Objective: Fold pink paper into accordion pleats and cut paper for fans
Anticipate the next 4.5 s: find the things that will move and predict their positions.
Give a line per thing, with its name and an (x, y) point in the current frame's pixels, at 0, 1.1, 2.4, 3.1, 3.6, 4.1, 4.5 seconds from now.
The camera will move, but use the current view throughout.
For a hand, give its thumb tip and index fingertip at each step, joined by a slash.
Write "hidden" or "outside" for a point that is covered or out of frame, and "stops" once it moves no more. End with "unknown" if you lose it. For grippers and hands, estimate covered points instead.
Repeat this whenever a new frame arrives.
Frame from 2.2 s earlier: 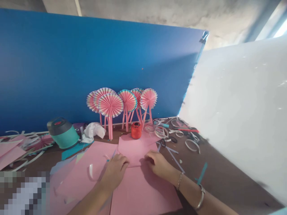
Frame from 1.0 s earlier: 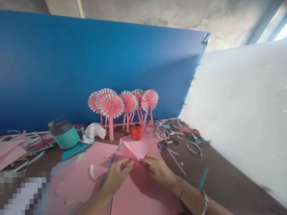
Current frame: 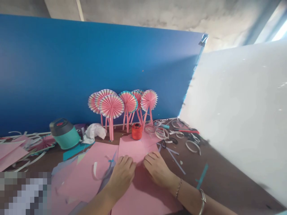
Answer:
accordion-pleated pink paper: (139, 164) (137, 162) (135, 165) (129, 153) (137, 164) (138, 166) (137, 163)
left hand: (131, 169)/(133, 170) (127, 162)/(131, 164) (117, 165)/(121, 171) (132, 159)/(132, 164) (130, 164)/(133, 164) (128, 168)/(131, 171) (126, 161)/(129, 164)
right hand: (145, 167)/(144, 167) (149, 159)/(145, 161) (153, 166)/(143, 164) (141, 169)/(133, 162) (144, 167)/(138, 162) (150, 169)/(141, 166) (151, 162)/(145, 161)

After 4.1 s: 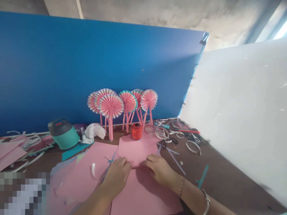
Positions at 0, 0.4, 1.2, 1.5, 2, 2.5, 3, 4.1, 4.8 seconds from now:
accordion-pleated pink paper: (137, 167) (136, 163) (136, 162) (136, 162) (136, 162) (138, 163) (136, 155) (132, 153) (137, 165)
left hand: (127, 168)/(130, 172) (126, 162)/(129, 165) (126, 161)/(128, 164) (126, 161)/(128, 164) (126, 161)/(128, 164) (126, 167)/(137, 164) (114, 160)/(118, 163) (126, 161)/(129, 158) (125, 171)/(132, 167)
right hand: (150, 169)/(141, 167) (151, 162)/(145, 162) (150, 161)/(147, 162) (150, 161)/(147, 161) (149, 160)/(146, 160) (147, 167)/(143, 168) (152, 165)/(144, 164) (144, 179)/(134, 172) (145, 169)/(142, 169)

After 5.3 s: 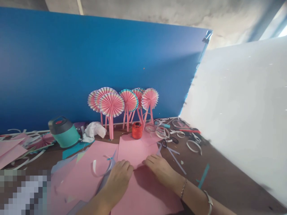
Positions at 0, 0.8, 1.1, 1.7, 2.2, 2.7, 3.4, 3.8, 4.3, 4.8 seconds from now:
accordion-pleated pink paper: (139, 165) (140, 164) (139, 164) (138, 165) (138, 165) (137, 164) (137, 162) (138, 162) (137, 163) (135, 152)
left hand: (125, 173)/(131, 174) (127, 173)/(131, 175) (125, 169)/(129, 172) (125, 169)/(129, 171) (125, 172)/(130, 173) (127, 163)/(132, 166) (125, 163)/(133, 162) (128, 167)/(138, 165) (123, 165)/(130, 169) (113, 159)/(119, 163)
right hand: (149, 168)/(144, 168) (152, 147)/(151, 150) (160, 144)/(161, 146) (146, 167)/(143, 163) (149, 166)/(146, 168) (156, 164)/(141, 161) (155, 163)/(142, 161) (153, 160)/(145, 159) (150, 166)/(148, 168) (151, 160)/(146, 159)

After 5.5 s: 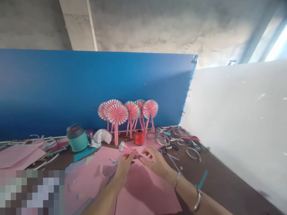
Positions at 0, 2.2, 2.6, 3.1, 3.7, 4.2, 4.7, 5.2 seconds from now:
accordion-pleated pink paper: (131, 152) (127, 153) (105, 147) (109, 147) stops
small pink paper sheet: (98, 170) (98, 170) (98, 170) (98, 170) (98, 170) (98, 170) (95, 173) (112, 152)
left hand: (136, 152)/(137, 156) (127, 151)/(126, 154) (107, 142)/(105, 147) (109, 146)/(110, 152) (116, 159)/(115, 152) (120, 160)/(118, 161) (116, 153)/(118, 155) (94, 139)/(94, 142)
right hand: (142, 158)/(142, 156) (140, 159)/(138, 162) (141, 160)/(139, 161) (141, 162)/(138, 165) (141, 164)/(138, 167) (141, 165)/(137, 166) (142, 165)/(137, 167) (139, 156)/(137, 162)

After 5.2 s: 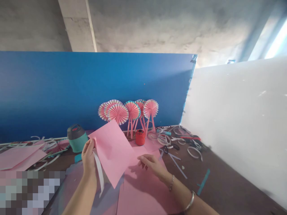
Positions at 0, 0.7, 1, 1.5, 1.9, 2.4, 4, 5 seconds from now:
accordion-pleated pink paper: (109, 149) (109, 149) (109, 149) (109, 149) (130, 138) (135, 139) stops
small pink paper sheet: (113, 152) (137, 165) (143, 158) (142, 174) (143, 173) (142, 158) (107, 161) (99, 163)
left hand: (95, 139)/(95, 142) (120, 150)/(122, 151) (128, 167)/(125, 169) (130, 161)/(133, 156) (114, 161)/(122, 152) (119, 147)/(123, 151) (90, 157)/(89, 151) (133, 170)/(137, 163)
right hand: (140, 156)/(138, 162) (152, 158)/(151, 156) (156, 149)/(154, 149) (158, 158)/(157, 159) (159, 156)/(157, 157) (158, 146)/(157, 146) (153, 190)/(144, 160) outside/(135, 208)

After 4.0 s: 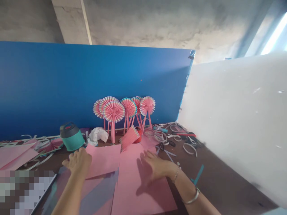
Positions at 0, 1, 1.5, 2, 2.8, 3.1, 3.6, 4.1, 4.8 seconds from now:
small pink paper sheet: (101, 160) (90, 163) stops
large pink paper sheet: (140, 177) (140, 177) (140, 179) (139, 175) (139, 178) (139, 168) (133, 152) (134, 158) (135, 158)
left hand: (84, 156)/(83, 149) (129, 167)/(133, 160) (130, 174)/(136, 170) (124, 164)/(126, 160) (125, 167)/(124, 171) (118, 154)/(117, 144) (129, 149)/(126, 144) (124, 152)/(125, 150) (124, 151)/(125, 148)
right hand: (148, 187)/(140, 157) (140, 213)/(131, 204) (154, 193)/(148, 191) (146, 164)/(146, 166) (146, 173)/(150, 171) (145, 156)/(153, 155) (140, 145)/(146, 151) (142, 150)/(149, 159) (143, 150)/(149, 159)

